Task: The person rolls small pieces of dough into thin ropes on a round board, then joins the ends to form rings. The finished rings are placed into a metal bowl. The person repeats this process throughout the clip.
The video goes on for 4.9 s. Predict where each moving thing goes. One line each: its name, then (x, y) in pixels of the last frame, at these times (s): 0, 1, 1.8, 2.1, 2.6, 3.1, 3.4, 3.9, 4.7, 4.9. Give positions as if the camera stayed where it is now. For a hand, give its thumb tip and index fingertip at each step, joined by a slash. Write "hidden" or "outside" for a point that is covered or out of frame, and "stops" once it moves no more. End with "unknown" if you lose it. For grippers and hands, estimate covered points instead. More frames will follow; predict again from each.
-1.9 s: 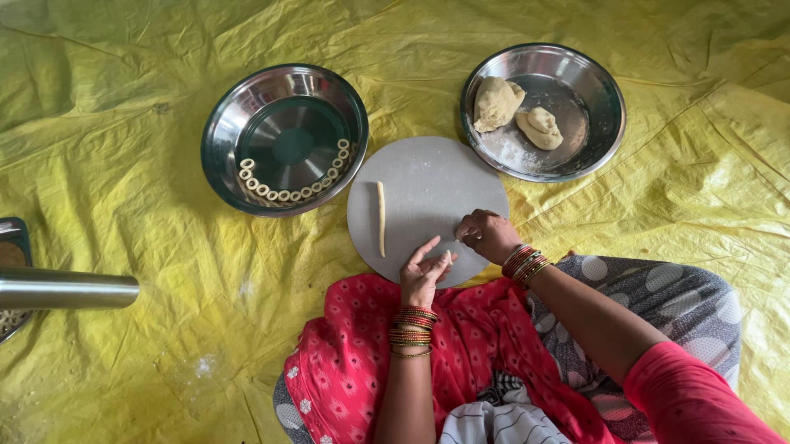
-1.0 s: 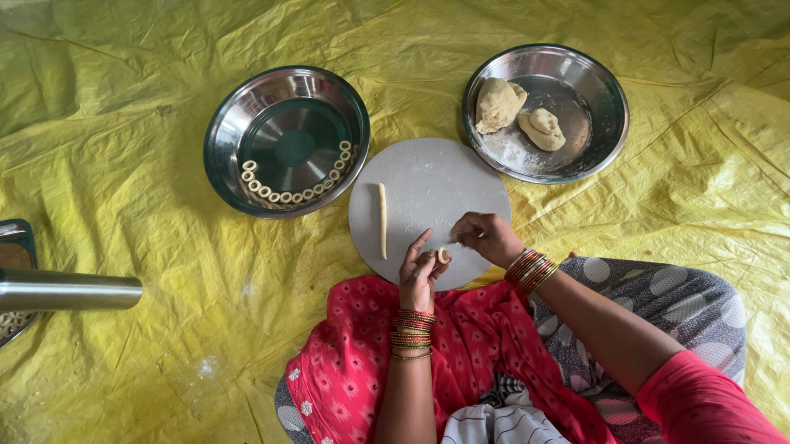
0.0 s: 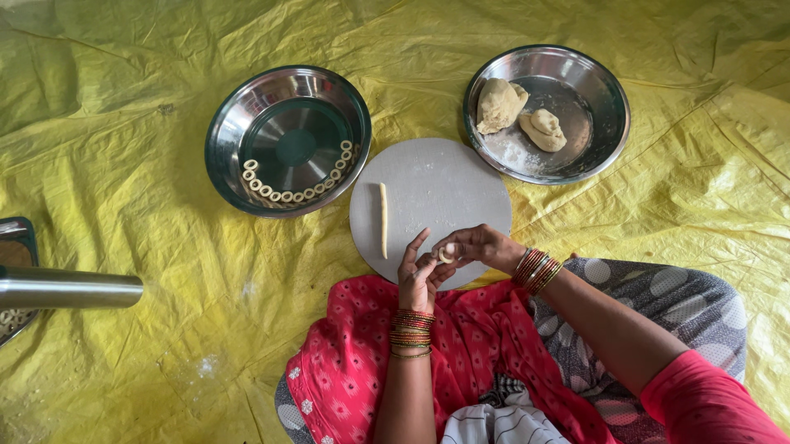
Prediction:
small dough ring: (446, 254) (447, 256) (445, 246) (393, 209) (268, 150) (241, 149) stops
left hand: (433, 254)/(427, 230) (434, 246)/(431, 233) (398, 259)/(387, 242) (314, 230)/(312, 222) (315, 231)/(315, 227) (308, 229)/(311, 225) (310, 230)/(312, 226) (311, 229)/(313, 225) (314, 234)/(314, 228) (319, 227)/(319, 221)
right hand: (451, 249)/(438, 250) (454, 253)/(442, 249) (462, 242)/(453, 237) (423, 200)/(412, 197) (291, 150)/(290, 143) (262, 149)/(260, 144) (282, 152)/(277, 155) (270, 148)/(262, 139) (341, 173)/(328, 161) (439, 193)/(432, 184)

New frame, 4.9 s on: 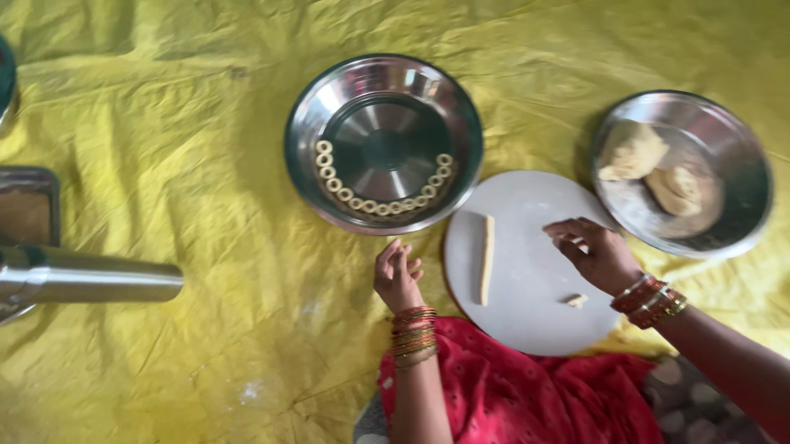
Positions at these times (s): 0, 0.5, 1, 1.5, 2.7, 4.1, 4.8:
thick dough rope: (486, 259) (486, 259) (493, 256) (540, 289) (530, 295) (473, 240) (477, 245)
thin dough strand: (576, 301) (576, 301) (568, 287) (586, 265) (571, 303) (551, 281) (553, 271)
left hand: (402, 250)/(398, 241) (474, 278)/(462, 267) (479, 281)/(474, 269) (527, 285)/(529, 277) (539, 302)/(533, 291) (455, 253)/(448, 234) (503, 269)/(506, 253)
right hand: (557, 242)/(548, 229) (565, 302)/(566, 281) (564, 285)/(558, 278) (584, 257)/(565, 257) (551, 293)/(542, 290) (528, 306)/(550, 253) (551, 282)/(554, 259)

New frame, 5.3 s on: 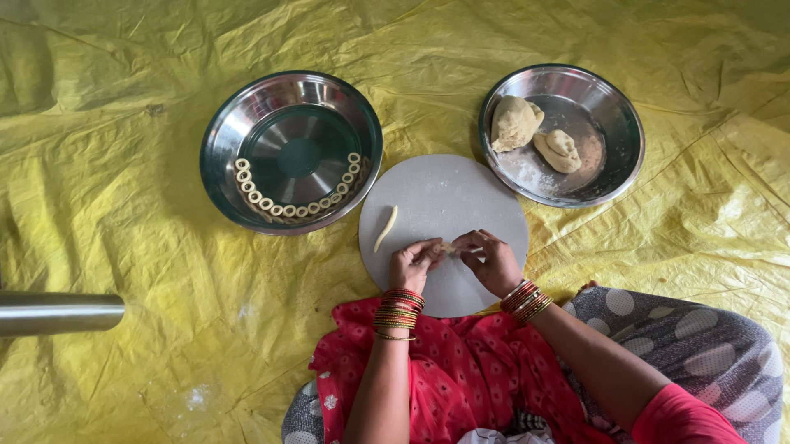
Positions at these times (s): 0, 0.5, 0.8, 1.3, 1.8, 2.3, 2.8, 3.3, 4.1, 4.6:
thin dough strand: (448, 248) (449, 254) (450, 257) (469, 260) hidden hidden hidden (467, 297) (453, 230) hidden
left hand: (437, 246)/(441, 241) (437, 244)/(441, 247) (445, 247)/(442, 247) (386, 271)/(343, 258) (379, 266)/(342, 249) (379, 249)/(342, 224) (386, 242)/(350, 219) (387, 241)/(355, 218) (387, 243)/(361, 224) (388, 243)/(365, 225)
right hand: (461, 257)/(456, 242) (456, 258)/(455, 241) (459, 259)/(455, 241) (462, 226)/(478, 195) (428, 249)/(460, 209) (425, 260)/(460, 218) (412, 280)/(445, 237) (395, 298)/(426, 249) (445, 204)/(487, 173) (429, 220)/(465, 187)

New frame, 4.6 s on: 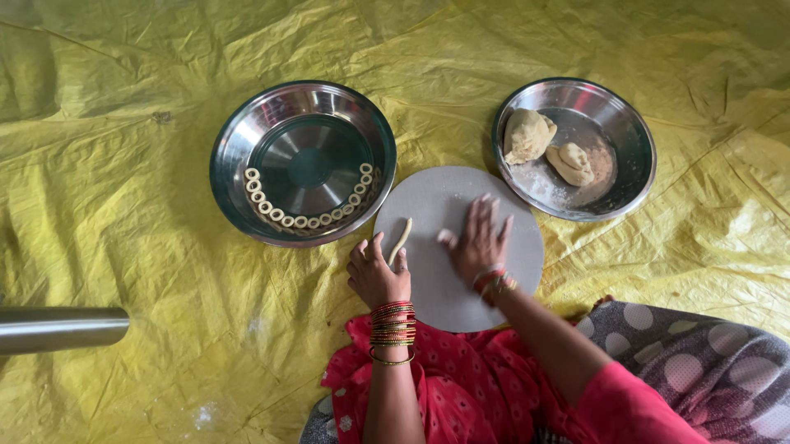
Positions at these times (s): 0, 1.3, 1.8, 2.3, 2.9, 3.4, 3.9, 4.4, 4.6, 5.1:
thin dough strand: hidden (460, 244) (476, 248) (477, 249) (468, 251) (454, 260) (482, 279) (477, 277) (484, 247) (486, 256)
right hand: (442, 231)/(478, 199) (456, 238)/(505, 206) (480, 227)/(526, 201) (480, 236)/(524, 206) (471, 250)/(510, 215) (436, 277)/(476, 240) (412, 282)/(444, 239) (416, 282)/(435, 239) (429, 233)/(461, 202) (425, 244)/(446, 211)

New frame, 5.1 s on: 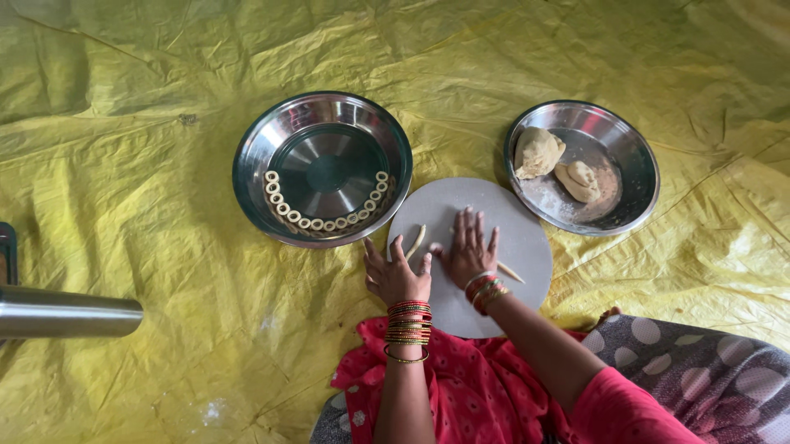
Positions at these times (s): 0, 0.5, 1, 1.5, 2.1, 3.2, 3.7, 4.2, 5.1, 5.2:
thin dough strand: (496, 263) (494, 265) (491, 262) (494, 265) (486, 281) (497, 290) (497, 286) (522, 254) (525, 266) (520, 274)
left hand: (428, 257)/(396, 236) (429, 257)/(396, 236) (428, 257)/(396, 237) (423, 257)/(396, 237) (426, 259)/(396, 238) (426, 261)/(398, 240) (425, 262)/(397, 240) (425, 262)/(398, 241) (488, 287)/(476, 249) (505, 298)/(494, 260)
right hand: (436, 250)/(457, 219) (432, 254)/(459, 218) (436, 267)/(470, 230) (451, 277)/(485, 240) (454, 316)/(486, 272) (483, 323)/(515, 285) (481, 317)/(515, 283) (569, 250)/(577, 245) (528, 269)/(533, 263) (527, 273)/(531, 265)

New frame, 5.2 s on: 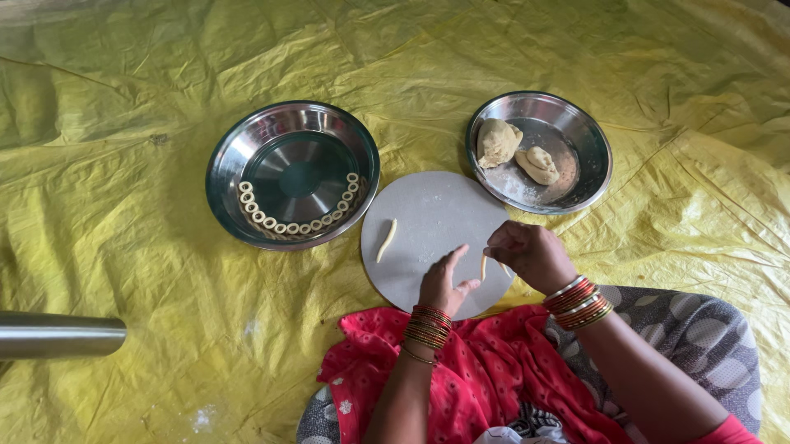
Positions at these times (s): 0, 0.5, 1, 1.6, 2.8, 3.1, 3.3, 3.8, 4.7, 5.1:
thin dough strand: (486, 257) (480, 256) (460, 265) (455, 253) (449, 266) (455, 275) (456, 278) (459, 280) (456, 283) (458, 275)
small dough loop: hidden hidden hidden hidden hidden (446, 252) (444, 253) (441, 255) (436, 259) (429, 258)
left hand: (477, 282)/(464, 247) (455, 278)/(456, 262) (439, 264)/(441, 254) (440, 267)/(438, 249) (442, 255)/(439, 243) (441, 259)/(447, 245) (438, 262)/(452, 246) (438, 264)/(454, 241) (428, 264)/(434, 241) (431, 258)/(422, 243)
right hand: (491, 254)/(495, 246) (513, 239)/(507, 238) (484, 255)/(480, 242) (459, 258)/(452, 251) (456, 267)/(446, 266) (456, 266)/(445, 267) (456, 266)/(449, 270) (456, 266)/(451, 272) (459, 268)/(447, 270) (461, 260)/(456, 256)

